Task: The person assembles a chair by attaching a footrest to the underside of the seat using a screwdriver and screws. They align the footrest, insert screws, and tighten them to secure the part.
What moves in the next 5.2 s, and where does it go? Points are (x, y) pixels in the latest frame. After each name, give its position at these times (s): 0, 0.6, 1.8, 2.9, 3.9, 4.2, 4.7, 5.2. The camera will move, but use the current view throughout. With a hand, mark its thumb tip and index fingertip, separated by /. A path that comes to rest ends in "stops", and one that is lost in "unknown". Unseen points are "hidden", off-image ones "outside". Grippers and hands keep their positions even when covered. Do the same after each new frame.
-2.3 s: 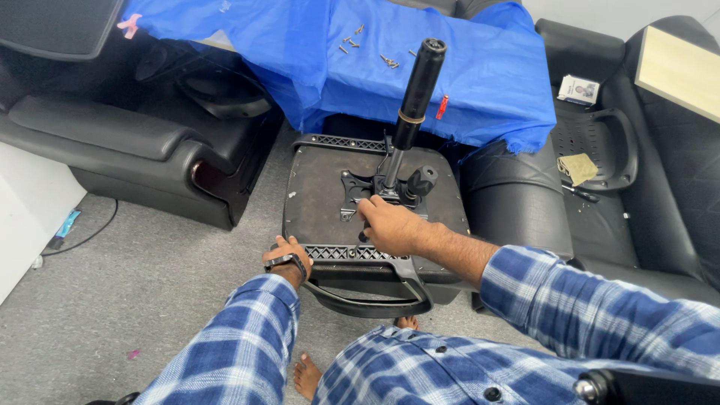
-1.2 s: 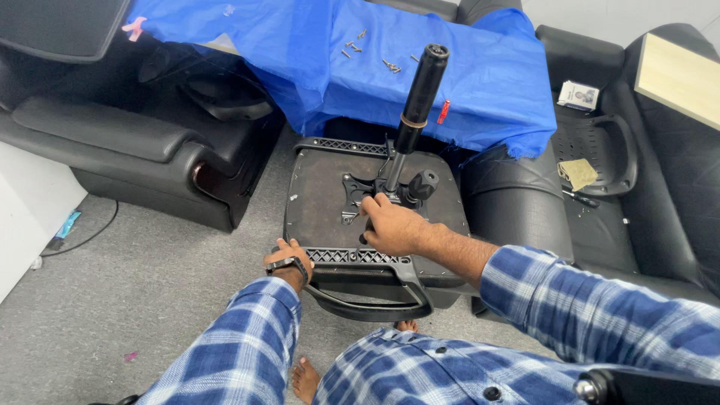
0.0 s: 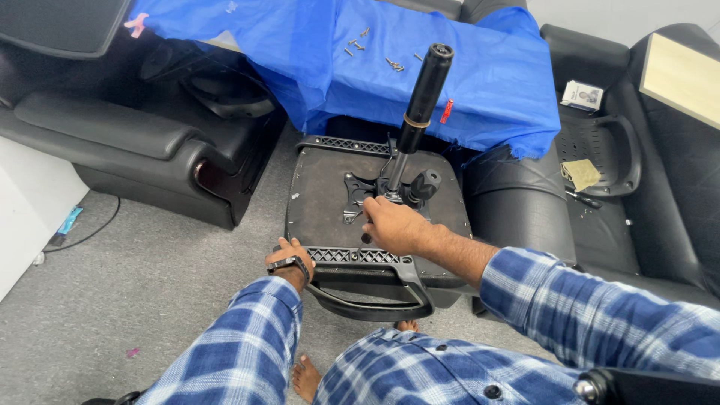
right hand: (368, 229)/(372, 217) (371, 230)/(377, 215) (376, 237)/(366, 222) (372, 229)/(374, 214) (364, 228)/(371, 216) (371, 233)/(375, 218) (385, 229)/(383, 213) (384, 227)/(383, 214)

